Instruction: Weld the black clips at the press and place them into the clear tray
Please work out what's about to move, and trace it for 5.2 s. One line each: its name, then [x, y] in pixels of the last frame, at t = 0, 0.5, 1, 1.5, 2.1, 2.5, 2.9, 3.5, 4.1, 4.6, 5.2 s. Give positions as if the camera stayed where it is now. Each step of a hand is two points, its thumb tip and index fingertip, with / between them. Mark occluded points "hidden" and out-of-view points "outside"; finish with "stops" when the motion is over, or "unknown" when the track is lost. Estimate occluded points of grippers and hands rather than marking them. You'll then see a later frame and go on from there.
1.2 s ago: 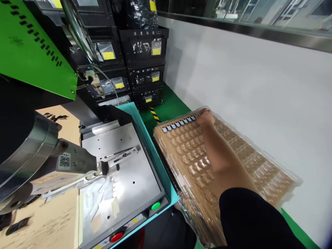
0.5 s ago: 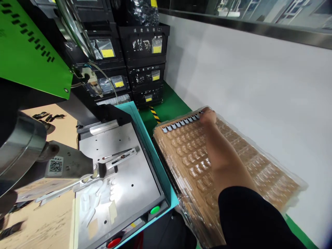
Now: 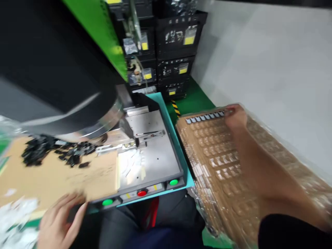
black plastic clip: hidden [80, 165] [80, 165] [80, 165] [80, 165] [80, 165] [80, 165] [81, 163] [95, 166] [107, 156] [125, 143]
black plastic clip: hidden hidden hidden hidden hidden hidden hidden [106, 165] [110, 164] [124, 154] [131, 141]
white plastic piece: hidden hidden [123, 163] [123, 168] [122, 145] [123, 144] hidden hidden hidden hidden hidden
white plastic piece: hidden hidden [132, 161] [138, 156] [128, 144] [128, 143] hidden hidden hidden hidden hidden
right hand: [224, 113]/[223, 109] [143, 169]/[138, 168] [135, 166]/[135, 168] [145, 162]/[138, 157] [132, 147]/[126, 145] [132, 149]/[126, 142] [98, 166]/[94, 159] [106, 165]/[99, 168] [104, 170]/[109, 163] [123, 159]/[118, 153] [129, 146]/[128, 139]

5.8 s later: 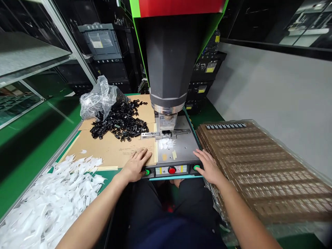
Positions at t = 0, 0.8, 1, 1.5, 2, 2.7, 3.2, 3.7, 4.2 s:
black plastic clip: [164, 133] [164, 134] [164, 134] [163, 135] [165, 140] [167, 150] [163, 152] [164, 153] [185, 150]
black plastic clip: [169, 133] [169, 134] [169, 134] [169, 135] [169, 133] [170, 150] [172, 151] [173, 151] [187, 152]
left hand: [144, 172]/[151, 154] [168, 159]/[164, 146] [167, 158]/[164, 145] [166, 136]/[161, 128] unknown
right hand: [197, 165]/[193, 152] [174, 151]/[172, 140] [174, 151]/[171, 141] [169, 135]/[171, 125] [169, 133]/[169, 127] [169, 154]/[170, 146] [174, 150]/[171, 144] [173, 152]/[171, 145] [185, 154]/[184, 148]

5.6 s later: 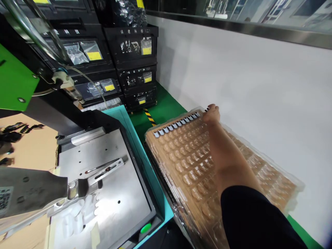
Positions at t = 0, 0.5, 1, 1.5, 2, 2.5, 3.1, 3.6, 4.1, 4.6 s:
black plastic clip: [208, 109] [201, 112] hidden hidden hidden hidden hidden hidden hidden hidden
white plastic piece: hidden hidden hidden hidden [61, 217] [60, 220] [58, 192] [51, 197] hidden hidden
white plastic piece: hidden hidden hidden hidden [85, 199] [86, 192] [67, 187] [68, 185] hidden hidden
right hand: [204, 112]/[207, 108] [202, 112]/[202, 109] [183, 114]/[182, 111] [97, 198]/[87, 199] [90, 196]/[84, 196] [89, 196]/[87, 194] [69, 193]/[69, 183] [71, 200]/[65, 184] [68, 207]/[64, 191] [73, 201]/[71, 186]

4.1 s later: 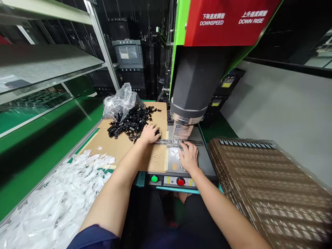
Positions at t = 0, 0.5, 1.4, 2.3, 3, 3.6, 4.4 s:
bunch of black clips: [151, 133] [144, 143] [147, 145] [145, 149] [146, 151] [144, 153] [143, 150]
left hand: [160, 135]/[159, 129] [153, 138]/[151, 137] [156, 122]/[153, 115] [151, 135]/[150, 133] [156, 136]/[157, 136] [140, 148]/[139, 146] [146, 165]/[147, 163]
right hand: [181, 150]/[180, 143] [181, 150]/[182, 143] [182, 149]/[183, 142] [182, 149]/[183, 143] [182, 149]/[183, 143] [178, 152]/[177, 147] [159, 161]/[157, 157]

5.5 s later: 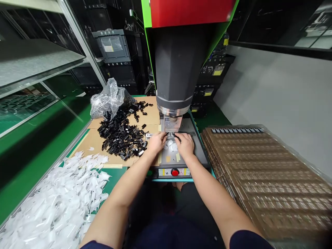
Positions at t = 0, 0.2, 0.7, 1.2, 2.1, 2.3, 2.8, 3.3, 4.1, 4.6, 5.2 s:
black plastic clip: [167, 136] [169, 135] [169, 134] [169, 134] hidden hidden [169, 135] [166, 136] [173, 160] [169, 161] [168, 161]
black plastic clip: [176, 137] [174, 135] [173, 134] [173, 134] hidden hidden [176, 135] [176, 135] [178, 160] stops
left hand: [166, 136]/[168, 134] [169, 136]/[169, 135] [166, 147]/[166, 139] [148, 171]/[154, 161] [144, 158]/[144, 158] [144, 157]/[144, 156] [166, 138]/[163, 131] [171, 138]/[169, 136] [175, 166]/[172, 159] [170, 161]/[169, 158] [168, 162]/[171, 156]
right hand: [177, 137]/[175, 134] [173, 137]/[172, 133] [181, 145]/[179, 136] [201, 170]/[196, 159] [183, 152]/[180, 146] [182, 150]/[179, 144] [174, 137]/[177, 129] [175, 137]/[174, 133] [176, 163]/[178, 156] [181, 159]/[180, 153] [181, 161]/[178, 155]

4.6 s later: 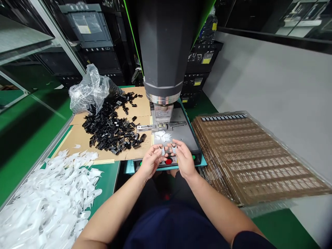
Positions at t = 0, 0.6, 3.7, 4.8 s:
black plastic clip: [162, 150] [162, 151] [245, 119] hidden
black plastic clip: [174, 148] [172, 150] [249, 118] hidden
left hand: [163, 150]/[162, 147] [162, 151]/[164, 145] [131, 179]/[129, 174] [164, 143]/[166, 142]
right hand: [174, 147]/[173, 141] [174, 149]/[171, 143] [223, 117]/[222, 115] [170, 139]/[167, 138]

